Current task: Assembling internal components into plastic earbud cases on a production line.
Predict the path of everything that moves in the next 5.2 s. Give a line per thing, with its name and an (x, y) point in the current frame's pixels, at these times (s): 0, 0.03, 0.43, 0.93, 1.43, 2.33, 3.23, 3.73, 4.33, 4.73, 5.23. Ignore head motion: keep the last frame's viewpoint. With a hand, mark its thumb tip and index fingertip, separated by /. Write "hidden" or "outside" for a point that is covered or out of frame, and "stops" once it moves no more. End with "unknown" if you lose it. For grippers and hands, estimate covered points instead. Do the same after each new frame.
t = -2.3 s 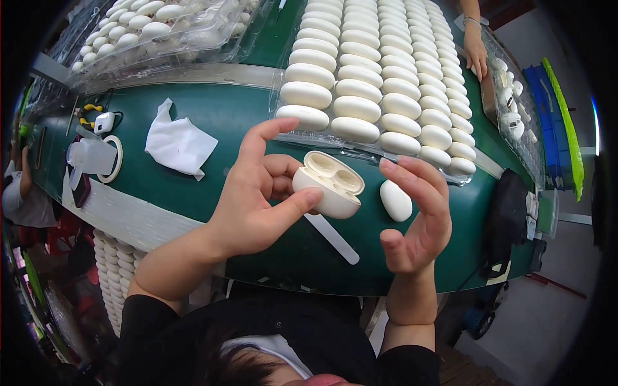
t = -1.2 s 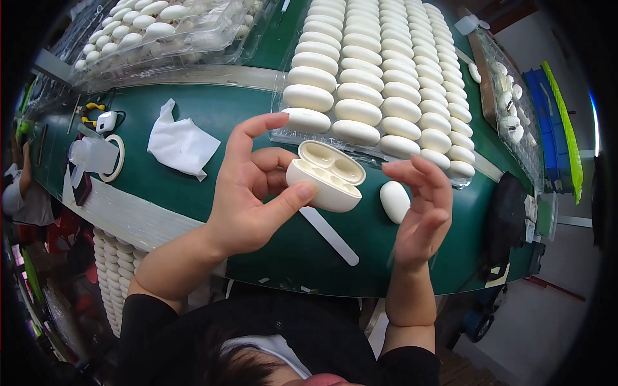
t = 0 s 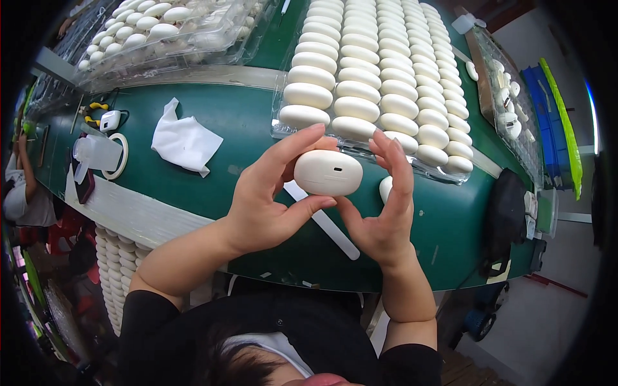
white earbud case: (328, 173) (328, 173) (342, 176) outside hidden hidden hidden hidden hidden hidden hidden
left hand: (328, 200)/(317, 124) (328, 201)/(316, 124) (334, 220)/(302, 115) (300, 154)/(296, 140) (279, 137)/(279, 131) (243, 165)/(243, 162) (224, 189)/(224, 186) (223, 188)/(224, 186) (225, 189)/(226, 188) (237, 160)/(231, 142) (288, 70)/(276, 107)
right hand: (335, 194)/(375, 144) (335, 195)/(376, 144) (340, 189)/(345, 154) outside outside outside (449, 164)/(461, 143) (451, 151)/(458, 148) (445, 102)/(452, 96) (464, 83)/(457, 100) (458, 97)/(450, 121)

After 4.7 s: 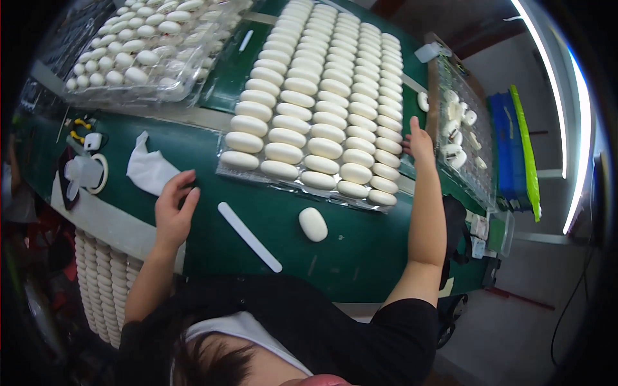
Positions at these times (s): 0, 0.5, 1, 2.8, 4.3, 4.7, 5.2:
flat white nail file: (249, 237) (249, 237) (249, 237) (383, 240) hidden hidden hidden
clear tray of white earbud cases: (328, 96) (328, 96) (326, 101) (329, 96) (271, 142) (266, 149) (266, 148)
left hand: (193, 189)/(189, 173) (237, 112)/(227, 142) (198, 130)/(241, 134) (304, 165)/(287, 152) (177, 259)/(178, 248) (196, 267)/(192, 249) (193, 264)/(202, 253)
right hand: (412, 117)/(406, 131) (404, 130)/(394, 151) (347, 200)/(358, 186) (383, 249)/(389, 239) (355, 53)/(359, 55) (339, 42)/(340, 52) (340, 52)/(340, 60)

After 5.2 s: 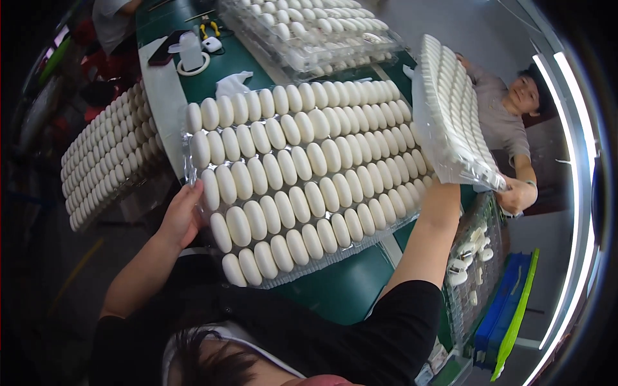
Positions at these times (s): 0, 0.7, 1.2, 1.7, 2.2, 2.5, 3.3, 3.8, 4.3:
clear tray of white earbud cases: (315, 166) (309, 164) (310, 166) (265, 158) (147, 170) (94, 171) (91, 151) (100, 155) (109, 153)
left hand: (196, 179)/(210, 181) (183, 144)/(190, 153) (174, 126)/(177, 135) (128, 130)/(133, 137) (46, 162)/(53, 166) (31, 183)/(36, 184) (44, 183)/(47, 181) (52, 187)/(56, 186) (60, 189)/(67, 192)
right hand: (417, 137)/(412, 145) (434, 150)/(431, 157) (443, 173)/(443, 177) (444, 167)/(442, 173) (380, 111)/(380, 121) (247, 57)/(255, 66) (139, 87)/(147, 86) (153, 99)/(162, 100) (170, 107)/(175, 105)

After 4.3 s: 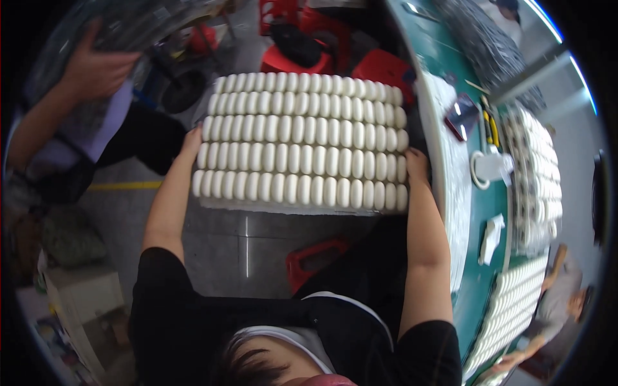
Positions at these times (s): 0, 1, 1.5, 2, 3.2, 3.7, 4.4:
clear tray of white earbud cases: (302, 137) (305, 138) (306, 136) (306, 137) (323, 140) stops
left hand: (195, 122)/(201, 128) (203, 123)/(194, 113) (207, 135)/(199, 128) (216, 136)/(204, 122) unknown
right hand: (399, 147)/(400, 145) (375, 142)/(385, 126) (371, 142)/(391, 128) (364, 140)/(388, 123) (408, 300)/(407, 293) (406, 300)/(405, 291) (405, 295)/(400, 286)

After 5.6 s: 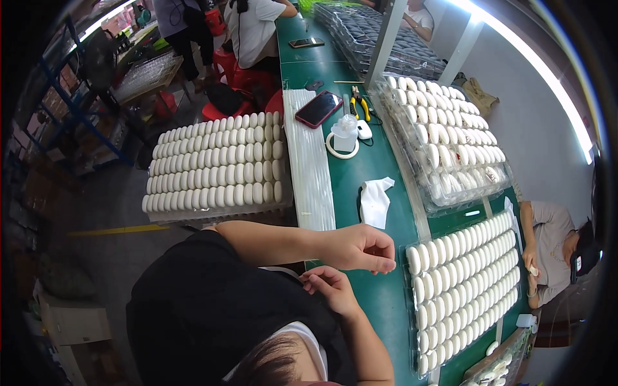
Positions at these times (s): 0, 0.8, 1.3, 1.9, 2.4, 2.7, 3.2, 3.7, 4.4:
left hand: (389, 268)/(381, 270) outside outside outside outside outside (235, 365)/outside (223, 79)/(219, 69) (156, 117)/(147, 106)

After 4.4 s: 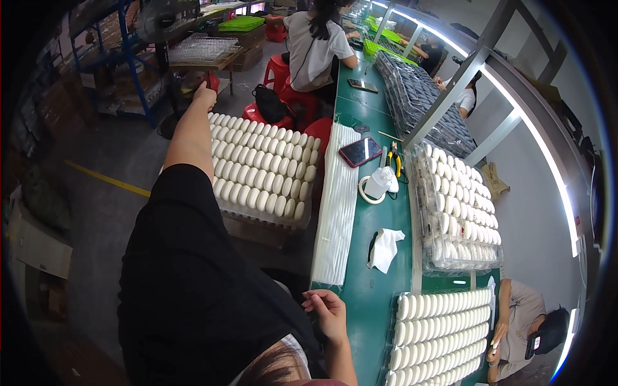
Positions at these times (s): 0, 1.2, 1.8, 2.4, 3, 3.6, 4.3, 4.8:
left hand: (209, 95)/(203, 80) (213, 100)/(208, 84) (209, 97)/(205, 81) (212, 100)/(207, 84) (217, 105)/(213, 89) (225, 116)/(224, 118) (222, 123)/(221, 127) (238, 121)/(238, 123)

